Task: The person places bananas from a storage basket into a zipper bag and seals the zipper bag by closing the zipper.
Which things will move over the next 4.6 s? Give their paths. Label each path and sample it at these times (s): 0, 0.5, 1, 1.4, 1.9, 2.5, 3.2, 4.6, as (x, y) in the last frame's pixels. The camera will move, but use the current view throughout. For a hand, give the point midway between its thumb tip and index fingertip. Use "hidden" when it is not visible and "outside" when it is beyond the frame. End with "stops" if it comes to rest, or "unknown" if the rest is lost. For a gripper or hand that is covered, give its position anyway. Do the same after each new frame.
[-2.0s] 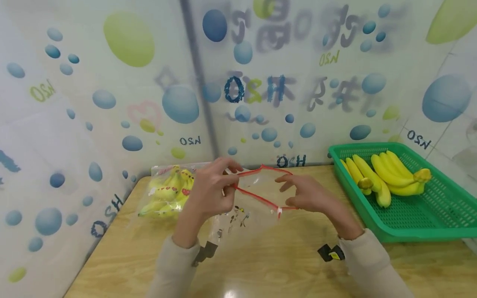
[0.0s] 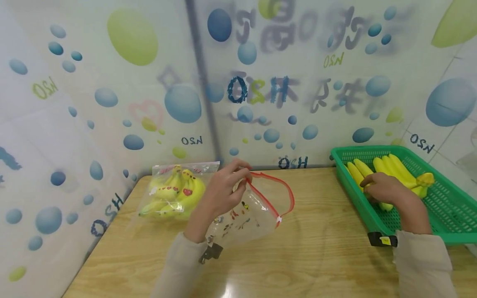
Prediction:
bunch of yellow bananas: (360, 172) (363, 175) (358, 154) (321, 163) (297, 185) (278, 203) (258, 208) (238, 219)
left hand: (244, 182) (243, 181) (241, 181) (242, 181) (247, 179) (252, 180) (255, 181) (251, 174)
right hand: (362, 189) (375, 174) (384, 151) (349, 155) (319, 170) (294, 184) (272, 196) (252, 199)

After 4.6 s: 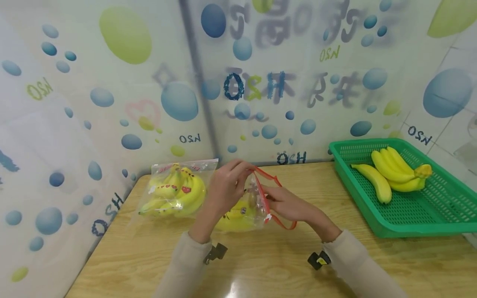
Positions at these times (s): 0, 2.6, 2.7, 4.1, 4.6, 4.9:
clear Mickey bag with red zipper: (243, 207) (241, 206) (241, 206) (234, 208) stops
bunch of yellow bananas: (237, 215) (215, 219) stops
bunch of yellow bananas: (398, 171) hidden hidden (283, 187) (282, 189) (280, 192)
left hand: (249, 171) (239, 165) (239, 165) (238, 170) stops

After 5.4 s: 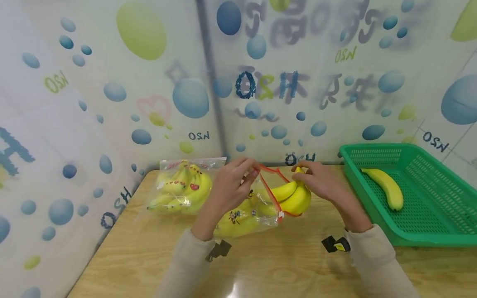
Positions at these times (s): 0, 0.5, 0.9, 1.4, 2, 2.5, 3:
bunch of yellow bananas: (283, 198) (274, 196) (268, 195) (260, 195) (257, 198) (254, 199) (249, 203)
right hand: (288, 173) (279, 177) (274, 182) (268, 186) (262, 189) (262, 190) (268, 183)

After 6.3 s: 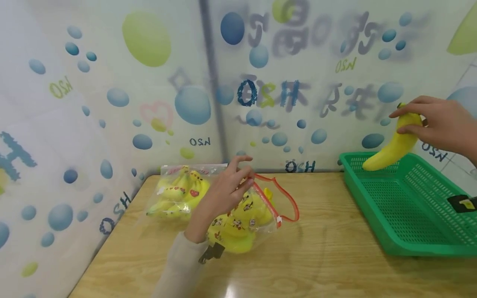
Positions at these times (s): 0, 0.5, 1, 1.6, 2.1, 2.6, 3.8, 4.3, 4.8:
clear Mickey bag with red zipper: (245, 217) (245, 217) (244, 216) (243, 215) (243, 215) (243, 216) (246, 216) (244, 215) (256, 214)
bunch of yellow bananas: (234, 237) (234, 237) (234, 237) (234, 237) (234, 237) (234, 237) (234, 237) (236, 237) (256, 233)
single yellow banana: (397, 145) (337, 163) (289, 190) (274, 199) (261, 206) hidden hidden hidden hidden
left hand: (249, 182) (249, 182) (248, 181) (248, 180) (248, 179) (248, 179) (251, 180) (248, 175) (249, 172)
right hand: (391, 126) (342, 147) (298, 174) (277, 186) (263, 197) (258, 196) (278, 209) (280, 218) (289, 180)

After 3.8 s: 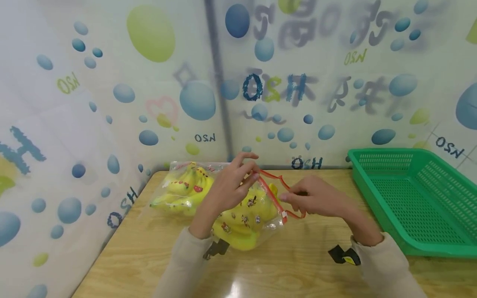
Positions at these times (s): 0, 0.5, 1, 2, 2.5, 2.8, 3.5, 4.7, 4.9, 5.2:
clear Mickey bag with red zipper: (250, 213) (248, 211) (260, 210) (283, 207) (286, 207) stops
bunch of yellow bananas: (239, 234) (240, 234) (260, 230) hidden hidden hidden hidden hidden hidden hidden
bunch of yellow bananas: (250, 210) (249, 208) (256, 201) hidden hidden hidden hidden hidden hidden hidden
left hand: (255, 176) (252, 171) (253, 167) (272, 171) (308, 160) (313, 160) (303, 161) (295, 162) stops
right hand: (283, 206) (285, 216) (295, 177) (313, 152) (314, 153) (315, 153) (314, 154) (313, 156) (313, 157) (303, 162)

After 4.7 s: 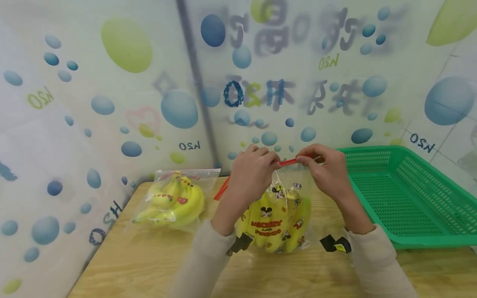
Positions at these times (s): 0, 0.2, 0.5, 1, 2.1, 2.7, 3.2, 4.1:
left hand: (276, 165) (277, 166) (277, 167) (273, 168) (269, 169) (265, 168) (259, 167) (266, 168)
right hand: (293, 158) (292, 159) (283, 165) (289, 164) (275, 167) (278, 165) (283, 163) (273, 169)

